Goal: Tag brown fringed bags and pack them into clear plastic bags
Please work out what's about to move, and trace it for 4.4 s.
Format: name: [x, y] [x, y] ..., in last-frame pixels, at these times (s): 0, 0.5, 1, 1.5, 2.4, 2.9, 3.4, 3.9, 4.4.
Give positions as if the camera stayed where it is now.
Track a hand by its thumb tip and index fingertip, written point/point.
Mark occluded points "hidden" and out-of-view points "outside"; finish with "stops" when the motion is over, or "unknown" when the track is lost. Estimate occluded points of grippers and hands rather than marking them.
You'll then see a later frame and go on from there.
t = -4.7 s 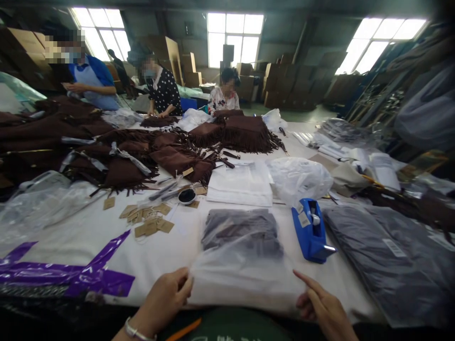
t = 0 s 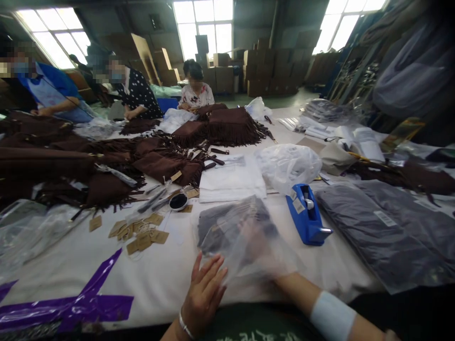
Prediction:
clear plastic bag containing a fringed bag: [238, 239] [235, 232] [233, 232] [235, 234] [239, 248] stops
strip of clear tape: hidden hidden hidden hidden hidden hidden [336, 228] [332, 239] [238, 230]
left hand: [221, 283]/[229, 269] [192, 286]/[214, 260] [180, 296]/[214, 268] [192, 291]/[207, 266] [230, 247]/[229, 247] [231, 247]/[227, 248] [230, 247]/[227, 247] [228, 247]/[227, 248] [227, 247]/[227, 249]
right hand: [238, 245]/[236, 233] [264, 270]/[256, 251] [274, 252]/[260, 248] [280, 250]/[271, 245] [280, 248]/[281, 257] [333, 218]/[323, 220] [341, 227]/[332, 223] [336, 241]/[352, 230] [251, 249]/[236, 226]

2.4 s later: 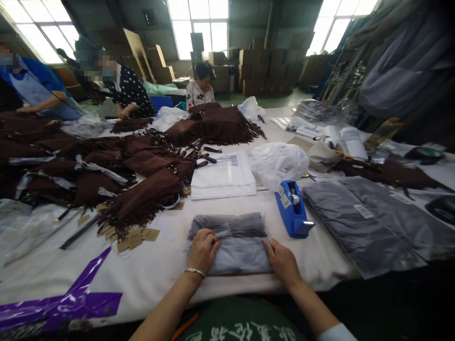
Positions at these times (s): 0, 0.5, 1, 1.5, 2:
strip of clear tape: hidden hidden [318, 222] [314, 232] [227, 226]
right hand: [267, 242]/[267, 251] [315, 212]/[307, 215] [322, 220]/[315, 218] [317, 234]/[333, 223] [239, 243]/[225, 222]

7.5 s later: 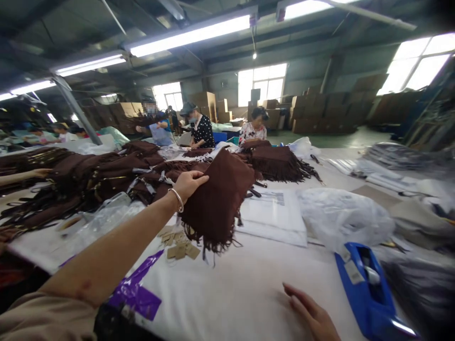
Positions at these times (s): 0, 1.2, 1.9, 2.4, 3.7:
brown fringed bag with paper tag: [219, 199] [285, 298] [270, 290] [268, 297] [272, 305]
left hand: [211, 177]/[209, 178] [232, 267]/[239, 266] [225, 306]/[236, 301] [221, 304]/[228, 294] [234, 330]/outside
right hand: [291, 301]/[284, 289] [320, 284]/[317, 281] outside/[296, 330] [290, 331]/[277, 301] [244, 293]/[241, 288]

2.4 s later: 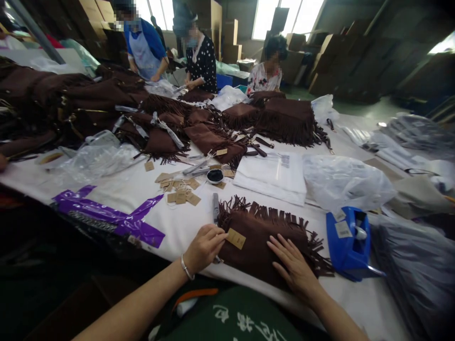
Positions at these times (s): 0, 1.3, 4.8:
brown fringed bag with paper tag: [267, 242] [271, 249] [261, 235]
left hand: [222, 244]/[230, 238] [232, 262]/[228, 274] [201, 263]/[200, 249]
right hand: [281, 266]/[273, 246] [247, 239]/[244, 234] [244, 251]/[237, 232]

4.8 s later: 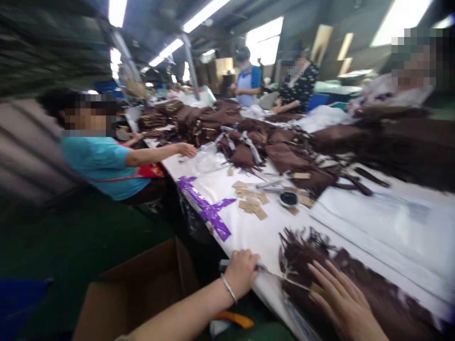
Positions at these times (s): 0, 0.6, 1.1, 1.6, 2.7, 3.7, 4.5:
brown fringed bag with paper tag: [348, 294] outside outside outside [382, 319] [384, 332] [378, 323]
left hand: [259, 275]/[261, 261] [296, 320]/[288, 321] [313, 317]/[320, 335] [319, 317]/[323, 329] [306, 264]/[307, 268] [325, 292]/[335, 273] outside
right hand: [315, 298]/[310, 269] [305, 328]/[315, 286] [310, 317]/[313, 289] [317, 333]/[317, 285] [328, 310]/[313, 283] [324, 339]/[311, 303] outside

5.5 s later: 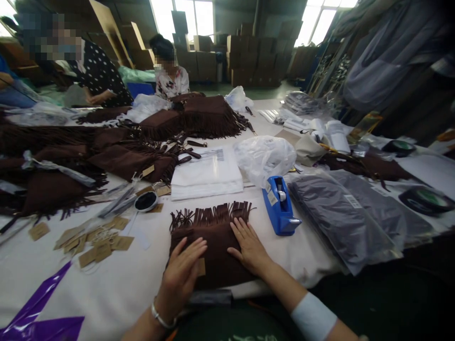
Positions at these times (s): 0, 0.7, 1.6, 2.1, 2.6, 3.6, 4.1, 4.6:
brown fringed bag with paper tag: [212, 250] [203, 249] [189, 234] [195, 251] [198, 262] [200, 230] stops
left hand: [197, 264]/[208, 248] [174, 216]/[180, 223] [193, 255]/[204, 237] [195, 259]/[202, 250] [176, 260]/[184, 249] [174, 186]/[178, 179] [200, 180]/[198, 181] [210, 193]/[205, 197]
right hand: [230, 249]/[231, 224] [238, 209]/[232, 220] [216, 226]/[213, 238] [206, 224]/[201, 216] [209, 239]/[202, 225] [185, 262]/[176, 246] [186, 252]/[179, 248] [217, 191]/[218, 198]

